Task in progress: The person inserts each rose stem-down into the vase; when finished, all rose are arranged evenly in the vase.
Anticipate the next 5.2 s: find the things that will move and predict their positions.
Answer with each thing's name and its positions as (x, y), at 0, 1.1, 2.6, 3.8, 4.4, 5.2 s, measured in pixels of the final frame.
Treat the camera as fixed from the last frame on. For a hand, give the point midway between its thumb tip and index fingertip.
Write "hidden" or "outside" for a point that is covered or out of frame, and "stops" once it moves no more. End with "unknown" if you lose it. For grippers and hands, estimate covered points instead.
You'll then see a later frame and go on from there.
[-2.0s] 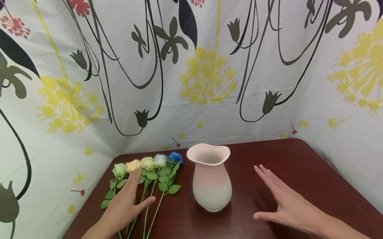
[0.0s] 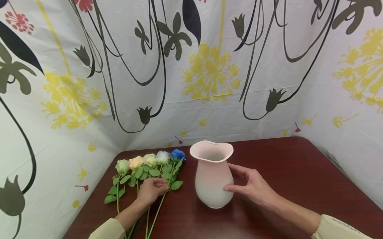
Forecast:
dark blue rose: (178, 156) (171, 131) (103, 34) (167, 80) (204, 117) (204, 117)
left hand: (171, 185) (167, 168) (153, 92) (195, 128) (177, 147) (156, 160)

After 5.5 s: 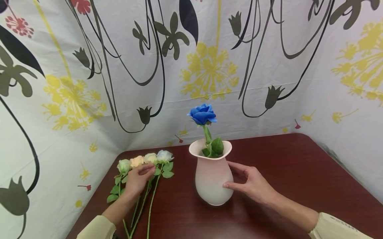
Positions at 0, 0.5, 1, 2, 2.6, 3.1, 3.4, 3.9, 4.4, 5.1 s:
pale blue-white rose: (165, 157) (165, 157) (165, 157) (169, 156) (170, 143) (160, 126) (154, 115) (135, 92) (106, 63) (138, 40)
left hand: (157, 167) (159, 176) (160, 178) (163, 180) (165, 170) (159, 154) (156, 145) (148, 126) (136, 102) (165, 96)

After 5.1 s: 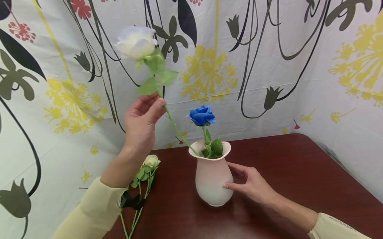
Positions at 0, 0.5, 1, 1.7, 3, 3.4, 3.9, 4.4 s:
pale blue-white rose: (138, 44) (184, 65) (216, 117) stops
left hand: (165, 97) (193, 116) (202, 132) (166, 136) (148, 163) (151, 170) (153, 175) (157, 176)

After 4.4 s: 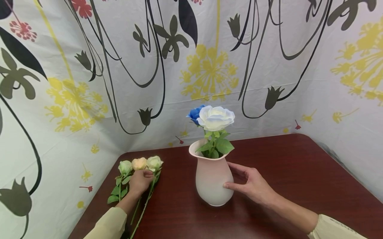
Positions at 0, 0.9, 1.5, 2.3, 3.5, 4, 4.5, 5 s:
cream yellow rose: (154, 163) (158, 153) (139, 127) (95, 99) (150, 94) (192, 132) stops
left hand: (157, 175) (159, 167) (146, 145) (120, 115) (173, 114) (188, 144) (164, 150) (150, 159)

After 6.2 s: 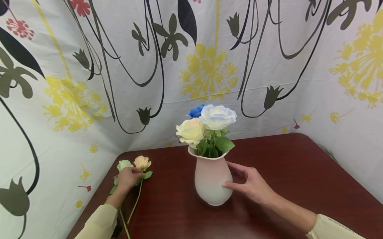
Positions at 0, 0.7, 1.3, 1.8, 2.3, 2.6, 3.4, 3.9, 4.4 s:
peach rose: (142, 163) (146, 162) (147, 154) (146, 140) (143, 124) (136, 112) (90, 94) (121, 108) (166, 124)
left hand: (146, 173) (149, 176) (149, 168) (149, 156) (148, 142) (145, 132) (126, 109) (150, 123) (185, 141)

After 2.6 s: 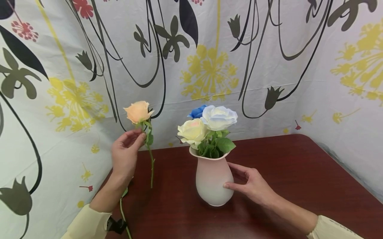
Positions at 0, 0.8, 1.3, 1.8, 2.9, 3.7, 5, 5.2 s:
peach rose: (138, 112) (94, 95) (123, 109) (167, 124) (176, 133) stops
left hand: (147, 133) (129, 109) (152, 123) (186, 141) (167, 157) (126, 161) (126, 179) (125, 177)

